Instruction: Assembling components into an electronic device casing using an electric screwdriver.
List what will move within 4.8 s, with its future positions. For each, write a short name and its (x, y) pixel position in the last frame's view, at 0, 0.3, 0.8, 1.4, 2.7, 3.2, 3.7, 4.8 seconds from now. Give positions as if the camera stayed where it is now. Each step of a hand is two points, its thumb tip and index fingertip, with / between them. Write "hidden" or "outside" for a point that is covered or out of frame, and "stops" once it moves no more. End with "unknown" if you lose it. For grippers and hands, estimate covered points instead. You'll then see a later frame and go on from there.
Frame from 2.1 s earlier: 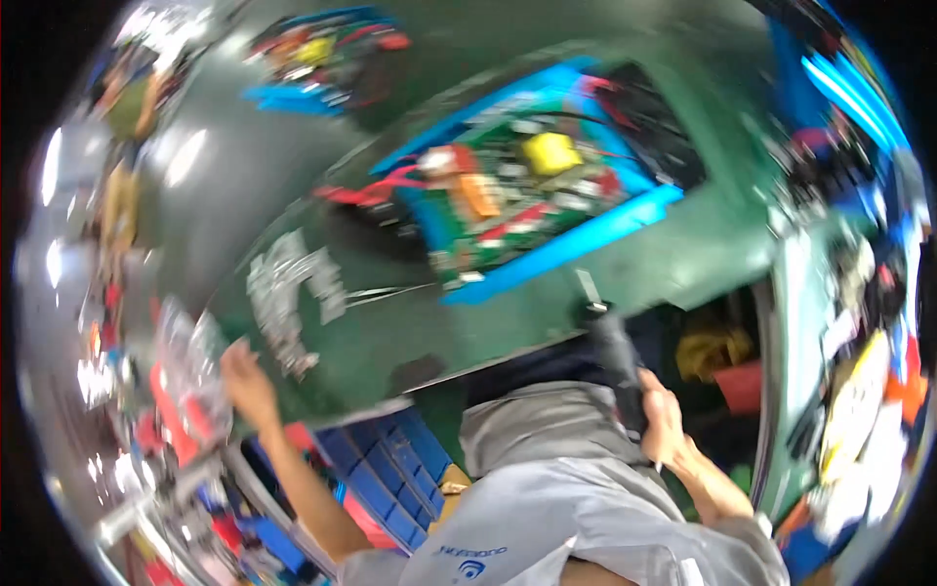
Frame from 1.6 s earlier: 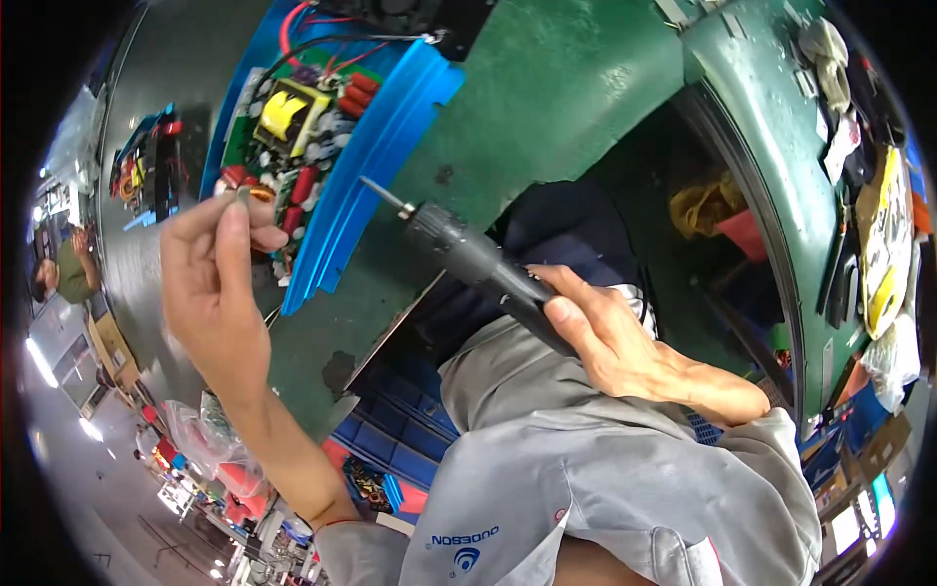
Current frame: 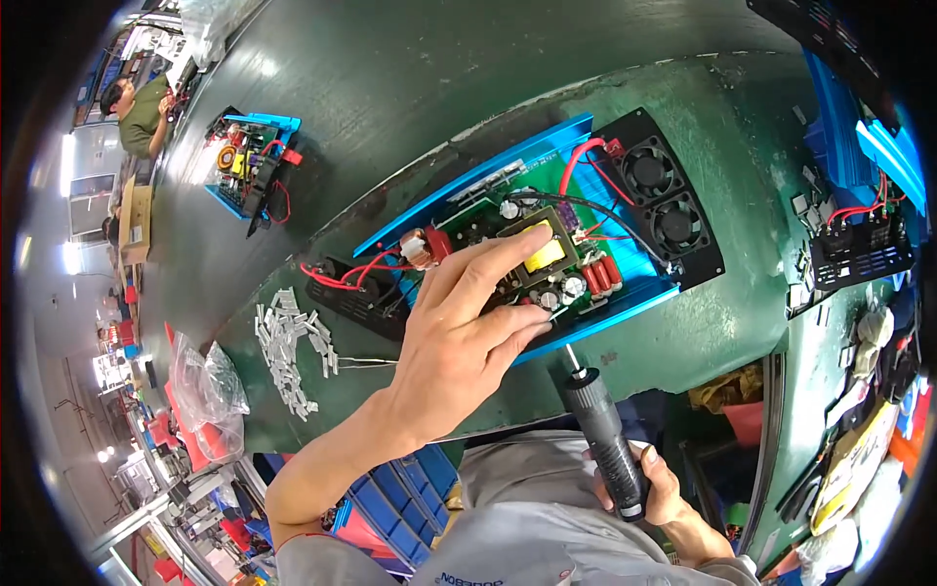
black electric screwdriver: (603, 437) (607, 442) (604, 442) (607, 441) (674, 383) (793, 284) (793, 321) (793, 321)
blue inverter casing with circuit board: (520, 242) (520, 242) (520, 242) (522, 241) (246, 102) stops
blue inverter casing with circuit board: (249, 164) (249, 164) (249, 164) (249, 164) (218, 184) (476, 288) (517, 282) (443, 331)
left hand: (527, 329)/(532, 314) (527, 331)/(535, 315) (508, 362)/(543, 332) (527, 361)/(548, 320) (218, 218)/(231, 227) (401, 221)/(391, 220) (344, 269)/(316, 261) (390, 344)/(315, 340)
right hand: (653, 446)/(581, 456) (654, 440)/(575, 476) (659, 442)/(572, 466) (647, 442)/(570, 461) (711, 396)/(678, 374) (773, 321)/(800, 291) (718, 214)/(735, 172) (520, 322)/(496, 310)

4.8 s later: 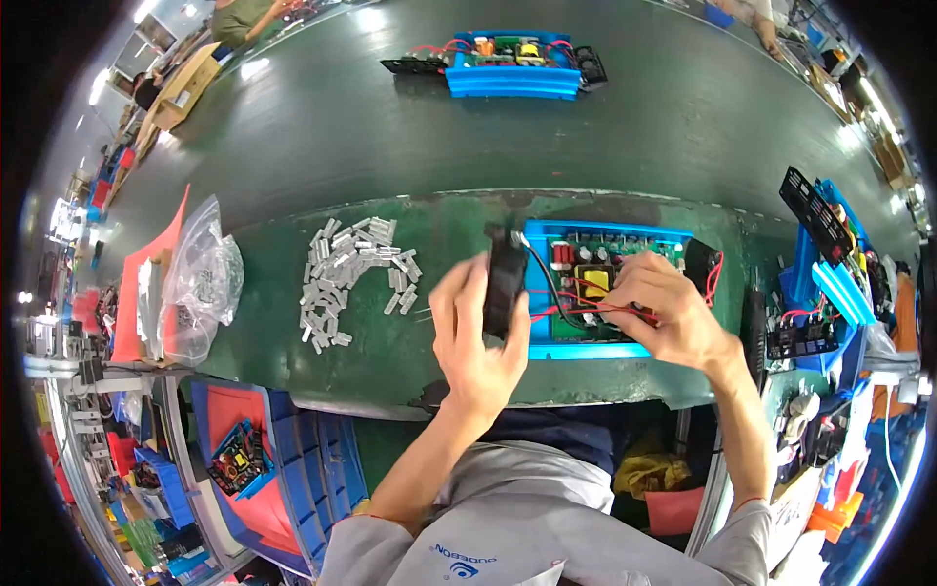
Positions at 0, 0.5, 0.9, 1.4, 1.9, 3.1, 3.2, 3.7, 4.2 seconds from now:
blue inverter casing with circuit board: (603, 290) (609, 292) (600, 290) (598, 290) (591, 304) (612, 288) stops
metal tweezers: (423, 314) (423, 314) (423, 314) (423, 314) (423, 314) (316, 311) (326, 302) (318, 328) (405, 335)
left hand: (514, 299)/(484, 261) (513, 279)/(494, 231) (537, 366)/(533, 345) (527, 366)/(528, 350) (523, 375)/(526, 356) (346, 335)/(340, 320) (350, 332)/(341, 312) (314, 327)/(349, 319) (410, 340)/(401, 320)
right hand: (615, 315)/(610, 300) (696, 298)/(697, 278) (691, 328)/(716, 300) (722, 322)/(738, 304) (667, 390)/(684, 383) (459, 323)/(445, 313) (413, 296)/(395, 290) (370, 302)/(354, 294) (564, 385)/(564, 370)

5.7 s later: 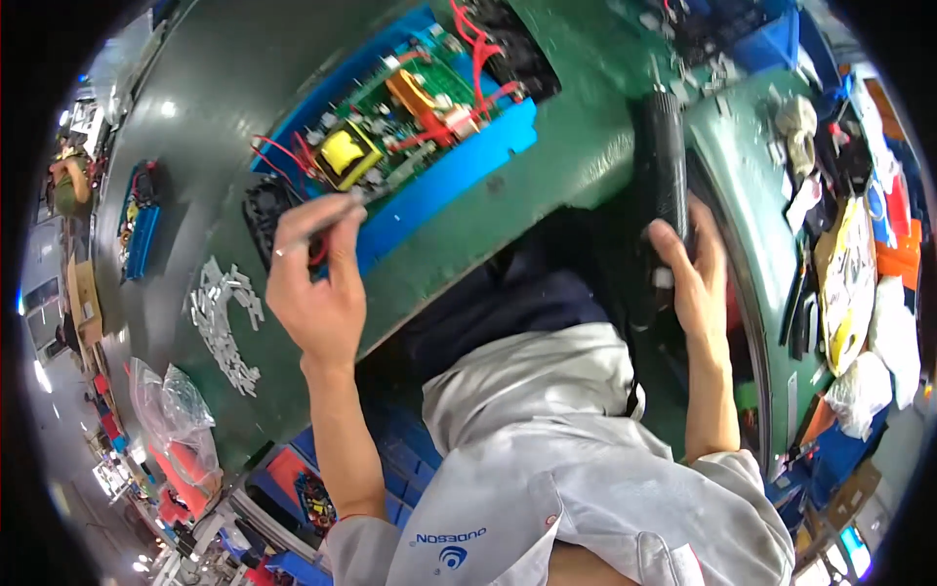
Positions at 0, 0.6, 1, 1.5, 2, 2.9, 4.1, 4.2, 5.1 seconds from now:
black electric screwdriver: (663, 188) (497, 301) (504, 299) (525, 311) (525, 307) (519, 304) (521, 316) (521, 316) (515, 311)
metal tweezers: (319, 227) (324, 215) (315, 208) (360, 226) (345, 253) hidden (344, 315) (344, 313) (300, 289)
small metal clamp strip: hidden (369, 192) (363, 182) (420, 204) (432, 205) (408, 230) (408, 230) (408, 230) hidden
left hand: (343, 215)/(331, 213) (344, 204)/(334, 194) (339, 198)/(328, 189) (377, 225)/(360, 211) (381, 228)/(361, 211) (331, 249)/(333, 223) (371, 283)/(338, 267) (373, 280)/(343, 264) (409, 253)/(401, 204)
right hand: (652, 224)/(654, 198) (509, 364)/(517, 307) (547, 304)/(501, 311) (574, 307)/(519, 343) (589, 308)/(529, 353) (545, 361)/(532, 345) (540, 369)/(529, 353) (538, 370)/(527, 353) (583, 323)/(530, 357)

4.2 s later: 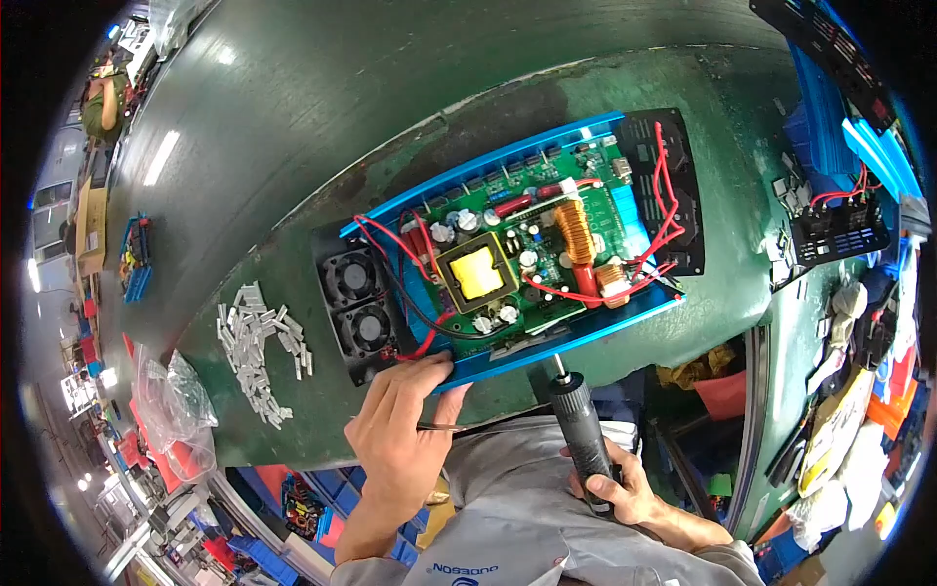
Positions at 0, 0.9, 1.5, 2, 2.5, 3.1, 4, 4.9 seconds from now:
black electric screwdriver: (583, 438) (584, 439) (590, 439) (755, 337) (743, 357) (743, 357) (743, 357) (741, 239)
metal tweezers: (438, 426) (392, 391) (379, 406) (369, 419) hidden hidden (439, 377) (429, 383)
small metal clamp strip: hidden hidden hidden hidden hidden hidden (557, 370) (505, 354)
left hand: (460, 382)/(438, 368) (509, 374)/(522, 335) (514, 370)/(525, 335) (363, 370)/(349, 366) (296, 340)/(283, 332) (375, 387)/(358, 363) (459, 391)/(448, 355) (444, 378)/(432, 374)
right hand: (582, 481)/(565, 451) (630, 455)/(567, 455) (629, 441)/(566, 450) (749, 353)/(746, 323) (726, 267)/(740, 232) (539, 379)/(532, 340) (575, 375)/(564, 365) (734, 294)/(770, 253)

